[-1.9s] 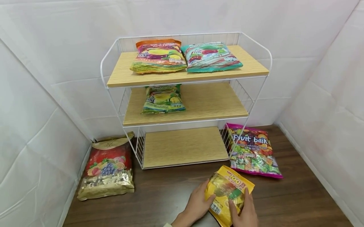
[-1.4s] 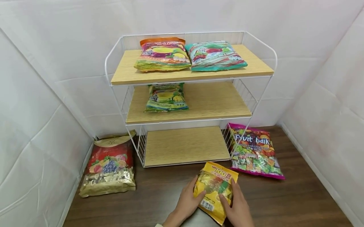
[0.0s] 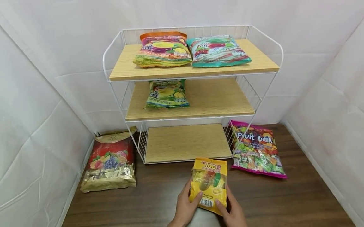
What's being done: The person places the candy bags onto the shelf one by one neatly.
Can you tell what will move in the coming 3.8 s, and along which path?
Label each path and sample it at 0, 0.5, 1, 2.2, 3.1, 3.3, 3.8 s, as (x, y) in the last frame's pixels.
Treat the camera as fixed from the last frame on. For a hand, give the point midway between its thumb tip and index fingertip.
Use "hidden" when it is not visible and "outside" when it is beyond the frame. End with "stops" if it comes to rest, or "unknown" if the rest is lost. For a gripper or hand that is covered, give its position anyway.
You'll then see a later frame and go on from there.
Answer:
yellow mango candy bag: (209, 183) (210, 183) (211, 177) (217, 157) (223, 134) (223, 131) (224, 125)
left hand: (198, 179) (203, 183) (204, 181) (208, 167) (215, 148) (215, 145) (215, 139)
right hand: (221, 186) (221, 185) (224, 182) (228, 174) (230, 151) (230, 150) (233, 142)

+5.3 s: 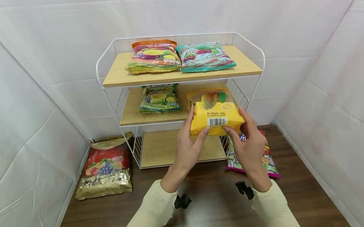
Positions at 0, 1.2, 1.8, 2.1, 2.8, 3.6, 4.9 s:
yellow mango candy bag: (214, 107) (213, 100) (212, 98) (212, 98) (212, 99) (210, 97) (209, 94)
left hand: (202, 116) (202, 102) (201, 101) (203, 110) (205, 124) (204, 124) (203, 120)
right hand: (232, 118) (230, 105) (228, 105) (230, 111) (218, 127) (216, 124) (210, 118)

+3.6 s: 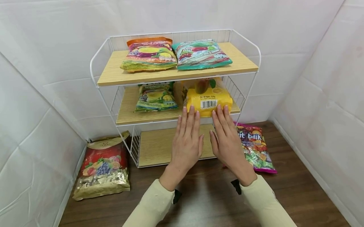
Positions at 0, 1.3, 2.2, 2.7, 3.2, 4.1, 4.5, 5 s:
right hand: (213, 122) (207, 116) (207, 115) (207, 117) (208, 117) (193, 133) (183, 146) (174, 160)

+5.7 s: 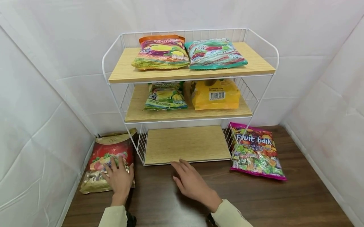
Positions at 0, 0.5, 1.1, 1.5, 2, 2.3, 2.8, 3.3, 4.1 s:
red and gold fruit candy bag: (110, 162) (109, 165) (110, 178) (110, 184) (110, 183) (110, 183) (108, 187) (104, 193) (102, 195)
left hand: (130, 158) (131, 162) (134, 174) (134, 180) (133, 164) (132, 163) (130, 168) (129, 175) (129, 179)
right hand: (174, 167) (168, 169) (161, 173) (158, 173) (155, 169) (148, 167) (145, 166) (143, 174) (135, 180)

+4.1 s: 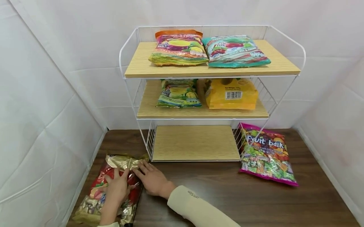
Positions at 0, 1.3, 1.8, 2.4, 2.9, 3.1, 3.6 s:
red and gold fruit candy bag: (112, 190) (110, 194) (114, 193) (119, 193) (125, 194) (128, 195) (129, 196)
left hand: (136, 175) (134, 181) (134, 177) (138, 179) (143, 182) (146, 183) (147, 185)
right hand: (143, 176) (142, 183) (146, 190) (147, 203) (150, 208) (152, 210) (153, 213)

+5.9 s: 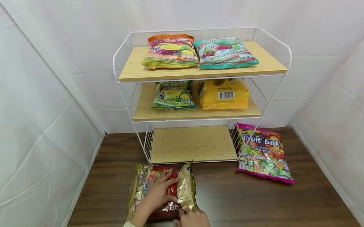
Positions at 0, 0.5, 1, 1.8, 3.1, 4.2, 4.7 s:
red and gold fruit candy bag: (162, 192) (173, 192) (176, 192) (183, 192) (182, 193) (184, 188) (183, 185)
left hand: (180, 185) (190, 185) (193, 184) (202, 184) (195, 175) (197, 174) (192, 165)
right hand: (180, 212) (186, 203) (193, 211) (199, 207) (198, 206) (197, 198) (198, 188)

